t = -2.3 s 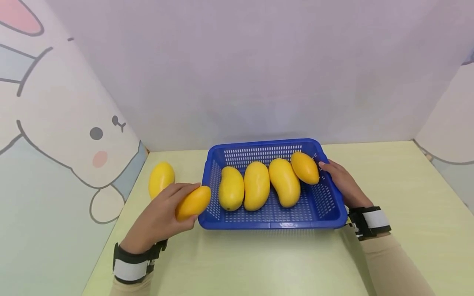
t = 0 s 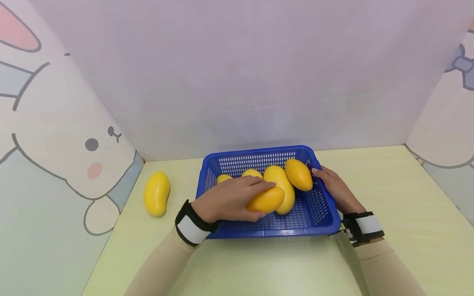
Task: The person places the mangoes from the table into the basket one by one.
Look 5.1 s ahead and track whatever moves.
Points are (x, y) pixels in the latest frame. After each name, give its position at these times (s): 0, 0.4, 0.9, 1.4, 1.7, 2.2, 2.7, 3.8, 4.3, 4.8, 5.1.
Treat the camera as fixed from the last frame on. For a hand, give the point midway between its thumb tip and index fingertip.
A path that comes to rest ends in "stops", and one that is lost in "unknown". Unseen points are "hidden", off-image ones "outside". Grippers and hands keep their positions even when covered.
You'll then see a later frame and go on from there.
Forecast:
orange-yellow oval mango: (265, 200) (273, 209) (273, 213) (271, 217) stops
left hand: (272, 200) (281, 207) (282, 211) (280, 215) (280, 216) (281, 217) (282, 218) (281, 210) (276, 207) (262, 200) (251, 196)

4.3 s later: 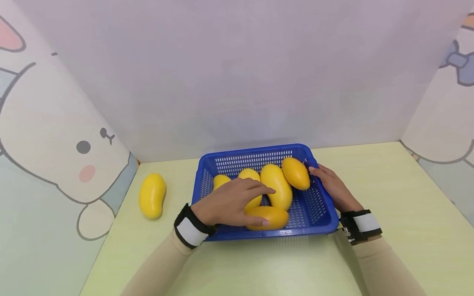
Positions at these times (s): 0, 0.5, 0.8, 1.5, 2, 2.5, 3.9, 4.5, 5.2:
left hand: (274, 207) (260, 200) (248, 197) (228, 191) (219, 192) (214, 192) (155, 167) (156, 170) (164, 178)

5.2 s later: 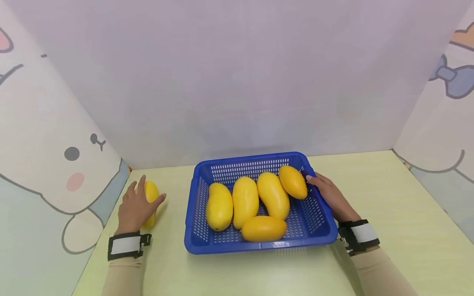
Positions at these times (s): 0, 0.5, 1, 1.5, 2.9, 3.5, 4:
curved yellow mango: (148, 204) (149, 203) (150, 203) (149, 200) (146, 186) (154, 184) (163, 185)
left hand: (157, 185) (155, 189) (154, 190) (153, 188) (151, 173) (159, 172) (168, 173)

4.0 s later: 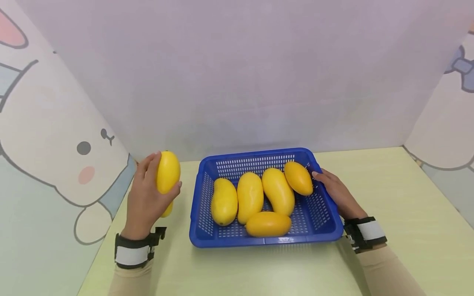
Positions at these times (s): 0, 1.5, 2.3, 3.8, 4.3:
curved yellow mango: (167, 182) (201, 181) (231, 182) (231, 187) (231, 187)
left hand: (174, 169) (212, 170) (244, 171) stops

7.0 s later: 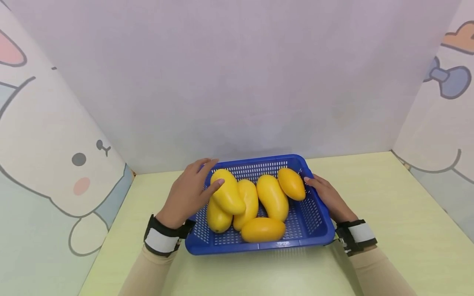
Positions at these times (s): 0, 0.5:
left hand: (223, 172) (206, 183)

